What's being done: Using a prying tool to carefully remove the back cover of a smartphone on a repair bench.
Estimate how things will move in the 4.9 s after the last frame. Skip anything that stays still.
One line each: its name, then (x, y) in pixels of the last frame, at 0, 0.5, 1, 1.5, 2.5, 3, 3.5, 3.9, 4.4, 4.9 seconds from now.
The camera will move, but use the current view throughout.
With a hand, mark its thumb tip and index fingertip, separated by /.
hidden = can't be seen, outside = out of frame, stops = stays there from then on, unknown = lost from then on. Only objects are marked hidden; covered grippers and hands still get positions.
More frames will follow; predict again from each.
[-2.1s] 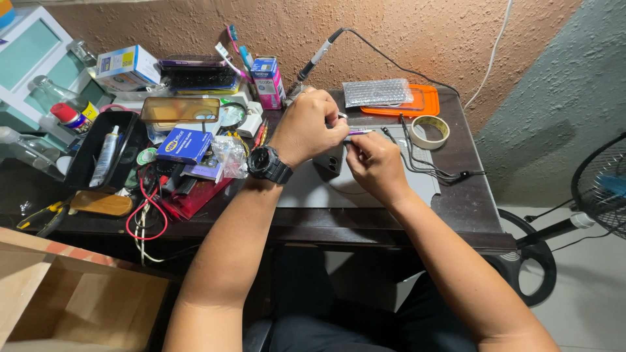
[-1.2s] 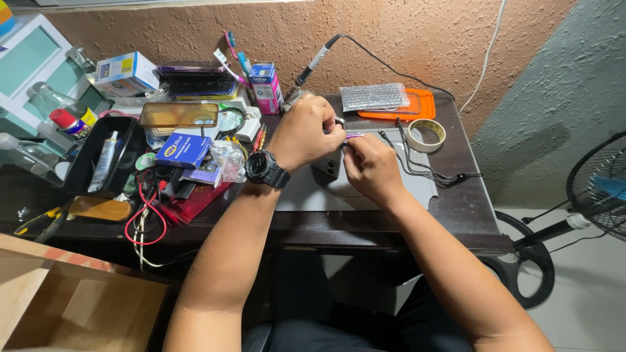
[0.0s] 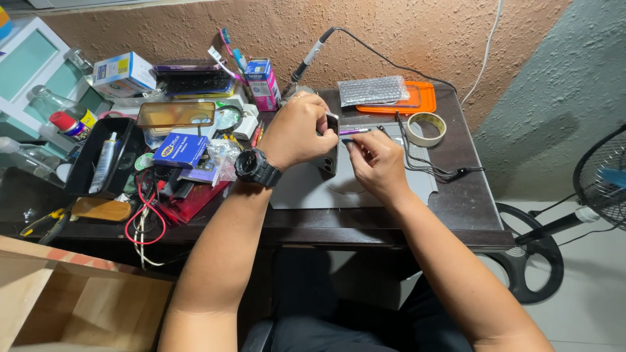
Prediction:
small blue prying pick: (346, 142) (342, 148) (340, 149) (339, 155) (342, 155) (339, 158) stops
right hand: (352, 141)/(348, 140) (347, 150)/(345, 151) (345, 152)/(341, 151) (341, 159)/(340, 158) (345, 160)/(345, 157) (341, 162)/(342, 161) (342, 165)/(341, 164) (340, 166)/(340, 163) (342, 162)/(348, 168) (343, 164)/(353, 170)

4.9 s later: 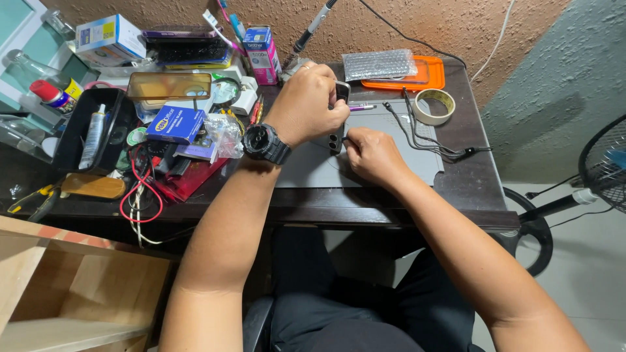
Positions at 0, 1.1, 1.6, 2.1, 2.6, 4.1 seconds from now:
left hand: (336, 102)/(322, 108) (333, 118)/(329, 112) stops
right hand: (349, 143)/(359, 149) (358, 126)/(355, 129) (355, 130)/(351, 129) (351, 136)/(352, 138) stops

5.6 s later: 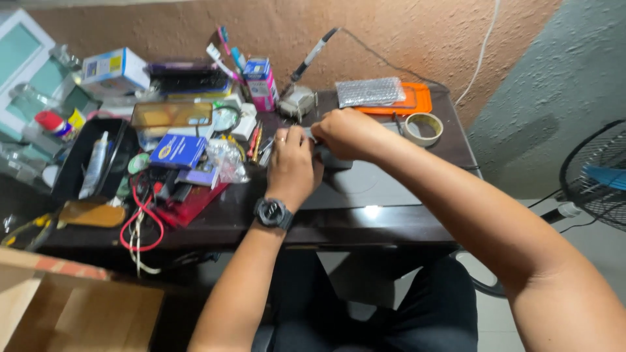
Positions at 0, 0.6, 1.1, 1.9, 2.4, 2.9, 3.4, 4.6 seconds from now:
left hand: (315, 159)/(308, 149) (319, 153)/(315, 146) (316, 149)/(315, 146) (324, 151)/(319, 146) (327, 156)/(320, 146) (327, 162)/(317, 145) stops
right hand: (323, 141)/(325, 139) (327, 138)/(325, 138) (328, 137)/(330, 139) (337, 136)/(337, 139) (333, 138)/(333, 140) (334, 135)/(334, 142) (337, 139)/(335, 143) (338, 141)/(333, 142)

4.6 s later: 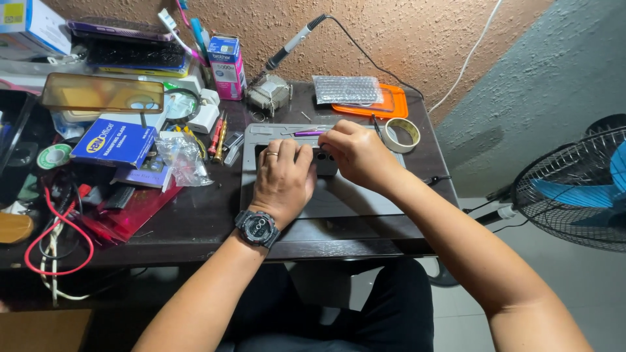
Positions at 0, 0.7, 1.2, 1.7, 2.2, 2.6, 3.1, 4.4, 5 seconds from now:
silver smartphone: (308, 159) (305, 160) (308, 160) (308, 160) (309, 156) (308, 154) (308, 152) (301, 131) (321, 128)
left hand: (313, 167)/(306, 152) (307, 153)/(305, 155) (309, 151)/(306, 153) (308, 150)/(305, 154) (308, 142)/(306, 145) (308, 140)/(305, 139) (307, 147)/(307, 136) (322, 129)/(317, 144) (354, 135)/(341, 141)
right hand: (328, 144)/(322, 144) (331, 145)/(330, 151) (338, 144)/(335, 144) (344, 131)/(338, 133) (352, 133)/(347, 124) (349, 136)/(346, 127) (345, 142)/(343, 132) (346, 145)/(346, 138) (355, 146)/(354, 141)

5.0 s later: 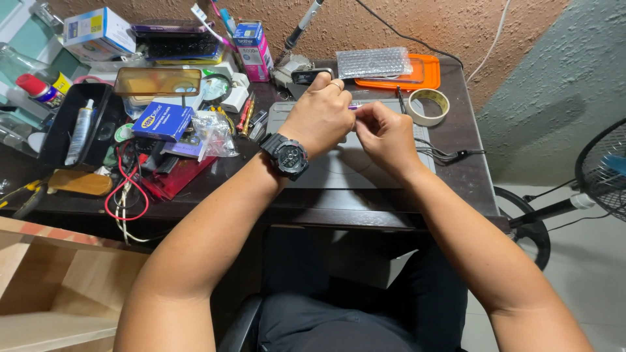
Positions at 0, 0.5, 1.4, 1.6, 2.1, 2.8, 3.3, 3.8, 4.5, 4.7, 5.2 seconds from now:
small blue prying pick: (355, 116) (354, 120) (351, 126) (351, 128) (350, 127) (350, 128) (349, 130) (349, 131) stops
left hand: (354, 108)/(341, 115) (359, 110)/(360, 108) (336, 100)/(325, 87) (335, 105)/(324, 98) (338, 107)/(334, 101) stops
right hand: (357, 120)/(355, 115) (357, 120)/(360, 125) (355, 129)/(354, 124) (354, 129)/(353, 123) (353, 129)/(351, 123) (353, 129)/(350, 134) (356, 128)/(355, 133) (355, 132)/(354, 138) stops

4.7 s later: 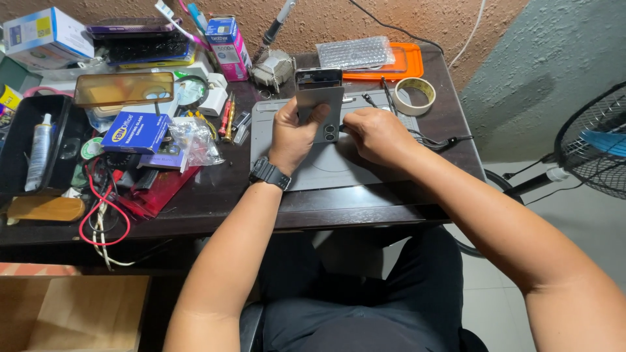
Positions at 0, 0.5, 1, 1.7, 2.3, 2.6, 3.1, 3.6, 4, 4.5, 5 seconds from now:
small blue prying pick: (342, 127) (343, 130) (342, 130) (343, 127) (343, 129) (344, 128) (346, 125) (357, 123) hidden hidden hidden
left hand: (334, 103)/(329, 99) (334, 104)/(329, 100) (334, 103)/(328, 98) (332, 101)/(326, 94) (333, 100)/(327, 97) (334, 106)/(327, 103) (302, 135)/(315, 115) (306, 138)/(314, 109) (312, 135)/(316, 110) (305, 130)/(313, 105) (317, 126)/(321, 109)
right hand: (350, 126)/(350, 132) (352, 131)/(353, 135) (353, 132)/(354, 137) (350, 125)/(345, 128) (351, 128)/(348, 131) (352, 128)/(350, 130) (355, 125)/(351, 127) (363, 124)/(356, 115) (371, 121)/(367, 116) (371, 122)/(362, 116) (343, 145)/(346, 115)

